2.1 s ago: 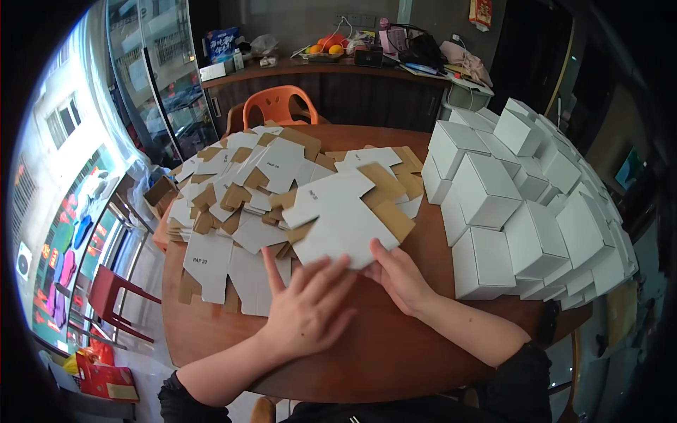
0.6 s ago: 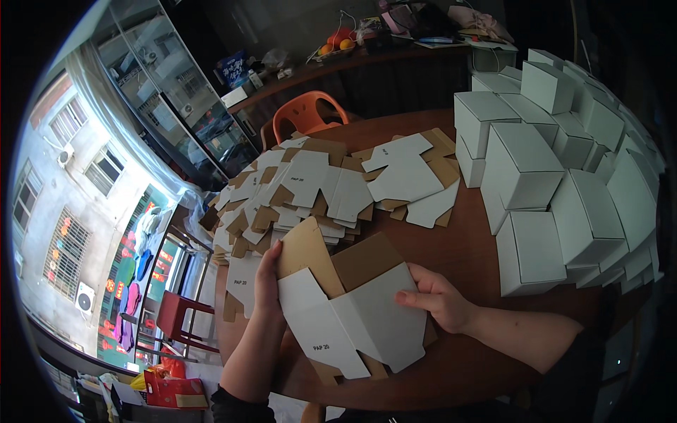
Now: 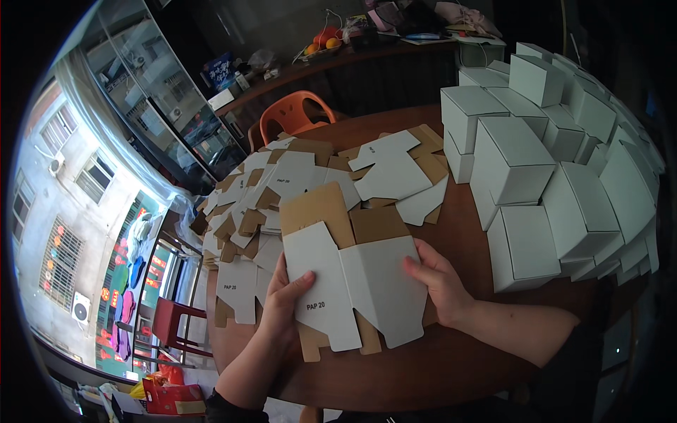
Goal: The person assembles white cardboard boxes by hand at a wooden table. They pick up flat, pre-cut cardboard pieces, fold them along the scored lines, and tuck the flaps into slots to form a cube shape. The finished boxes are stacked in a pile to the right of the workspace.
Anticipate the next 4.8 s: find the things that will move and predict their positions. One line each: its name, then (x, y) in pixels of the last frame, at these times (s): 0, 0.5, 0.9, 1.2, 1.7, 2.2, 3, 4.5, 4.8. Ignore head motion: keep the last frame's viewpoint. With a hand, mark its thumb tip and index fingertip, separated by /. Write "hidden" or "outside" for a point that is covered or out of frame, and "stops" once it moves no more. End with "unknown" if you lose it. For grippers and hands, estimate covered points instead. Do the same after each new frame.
white cardboard box blank: (349, 275) (345, 273) (353, 280) (362, 288) (373, 311) (370, 310) (348, 299) (351, 292) (364, 299)
left hand: (315, 274)/(306, 243) (316, 276)/(281, 234) (329, 291)/(289, 239) (326, 299)/(296, 242) (305, 319)/(345, 279) (334, 323)/(342, 279) (321, 361)/(343, 300) (287, 304)/(324, 280) (322, 331)/(320, 264)
right hand: (405, 257)/(393, 246) (395, 271)/(406, 225) (397, 270)/(402, 250) (421, 268)/(403, 257) (416, 295)/(418, 221) (399, 296)/(421, 225) (384, 341)/(414, 230) (413, 260)/(419, 233) (435, 280)/(416, 226)

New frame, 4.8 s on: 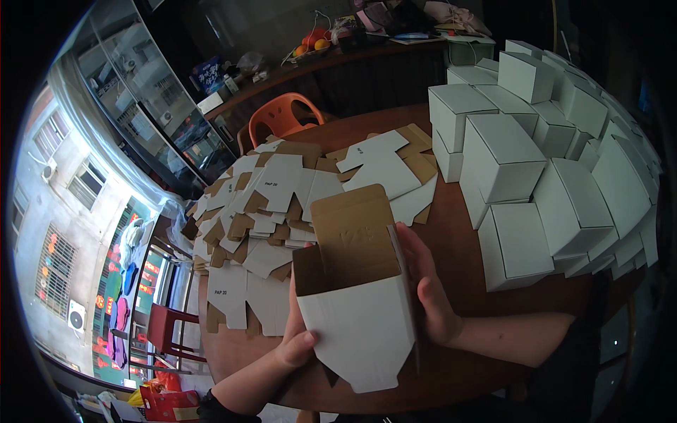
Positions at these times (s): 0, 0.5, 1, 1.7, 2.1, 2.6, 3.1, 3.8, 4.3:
white cardboard box blank: (354, 301) (362, 311) (355, 302) (348, 307) (351, 310) (354, 308) (359, 307) (360, 309) (366, 323)
left hand: (313, 335)/(310, 267) (324, 351)/(329, 265) (329, 354)/(325, 294) (323, 374)/(323, 315) (325, 372)/(320, 314) (320, 341)/(330, 288) (320, 326)/(337, 284) (321, 327)/(308, 267) (323, 306)/(328, 279)
right hand: (425, 282)/(405, 227) (426, 283)/(397, 234) (420, 313)/(397, 235) (389, 348)/(386, 274) (389, 353)/(381, 291) (393, 309)/(384, 277) (394, 288)/(385, 276) (402, 287)/(397, 244) (399, 273)/(387, 262)

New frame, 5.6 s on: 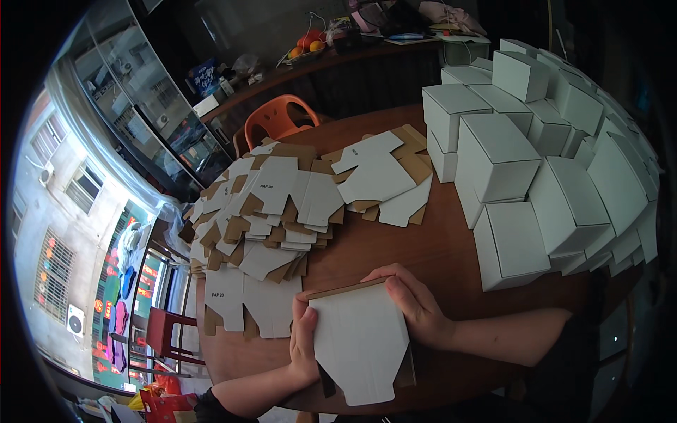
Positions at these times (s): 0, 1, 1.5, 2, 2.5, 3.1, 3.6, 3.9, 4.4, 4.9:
left hand: (311, 310)/(325, 295) (308, 311)/(322, 293) (304, 310)/(325, 307) (315, 306)/(328, 293) (316, 310)/(328, 298) (316, 313)/(329, 304) (314, 310)/(331, 302) (311, 308)/(331, 299) (320, 309)/(342, 289) (325, 325)/(339, 297)
right hand: (390, 280)/(367, 283) (380, 297)/(360, 279) (381, 297)/(363, 303) (383, 294)/(368, 301) (380, 294)/(361, 292) (382, 295)/(365, 295) (382, 295)/(365, 295) (381, 293)/(365, 291) (388, 288)/(373, 286) (386, 301)/(375, 291)

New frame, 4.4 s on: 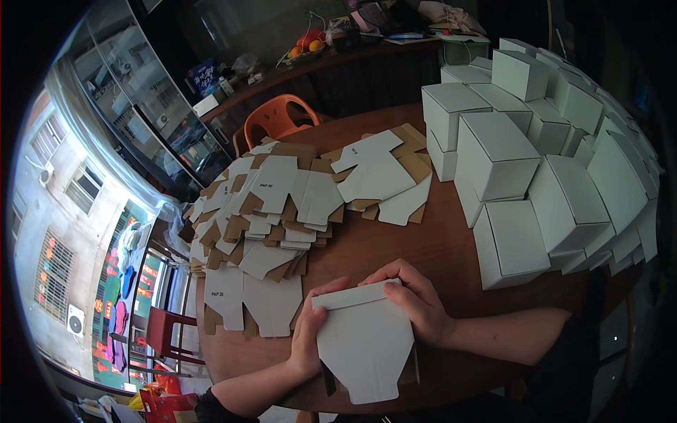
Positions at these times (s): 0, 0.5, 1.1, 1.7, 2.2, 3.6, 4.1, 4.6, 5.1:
left hand: (320, 307)/(342, 287) (325, 323)/(339, 295) (336, 329)/(331, 276) (345, 353)/(320, 286) (339, 343)/(326, 305) (315, 317)/(310, 300) (310, 318)/(308, 298) (310, 314)/(313, 298) (315, 322)/(320, 301)
right hand: (388, 287)/(373, 284) (386, 299)/(375, 289) (393, 291)/(379, 282) (399, 290)/(382, 289) (396, 293)/(382, 293) (381, 293)/(394, 271) (392, 285)/(389, 276) (393, 285)/(380, 281) (389, 295)/(374, 289)

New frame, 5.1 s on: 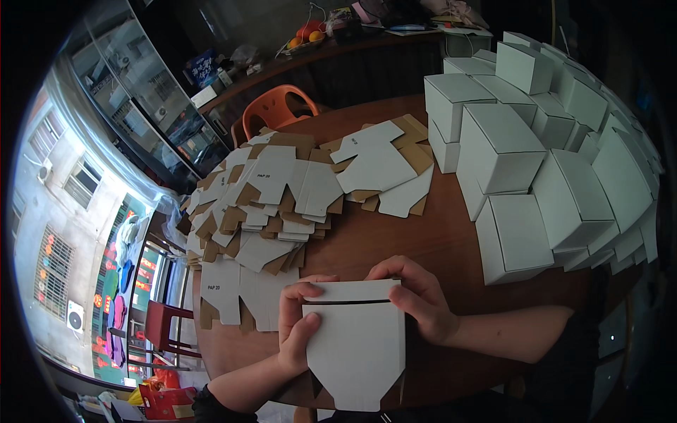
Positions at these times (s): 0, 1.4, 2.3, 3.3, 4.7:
white cardboard box blank: (354, 341) (372, 349) (355, 333) stops
left hand: (313, 317)/(318, 295) (349, 341)/(320, 260) (318, 319)/(308, 269) (318, 329)/(303, 271) (311, 327)/(301, 273)
right hand: (389, 290)/(374, 283) (374, 277)/(365, 268) (384, 295)/(368, 280) (390, 283)/(382, 281) (390, 292)/(376, 286)

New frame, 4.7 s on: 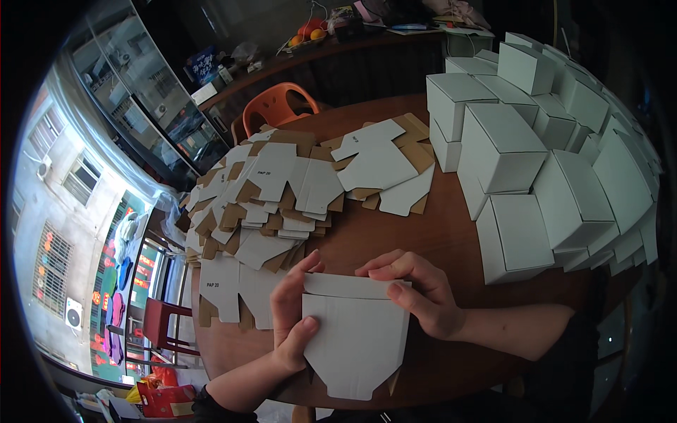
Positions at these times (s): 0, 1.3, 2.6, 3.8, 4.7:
white cardboard box blank: (355, 332) (356, 332) (354, 331) (334, 309) (334, 313)
left hand: (311, 325)/(302, 270) (313, 322)/(314, 287) (326, 362)/(293, 311) (297, 291)/(284, 250) (296, 298)/(283, 264)
right hand: (391, 290)/(377, 285) (385, 283)/(369, 277) (372, 321)/(365, 315) (361, 336)/(371, 235) (361, 339)/(364, 251)

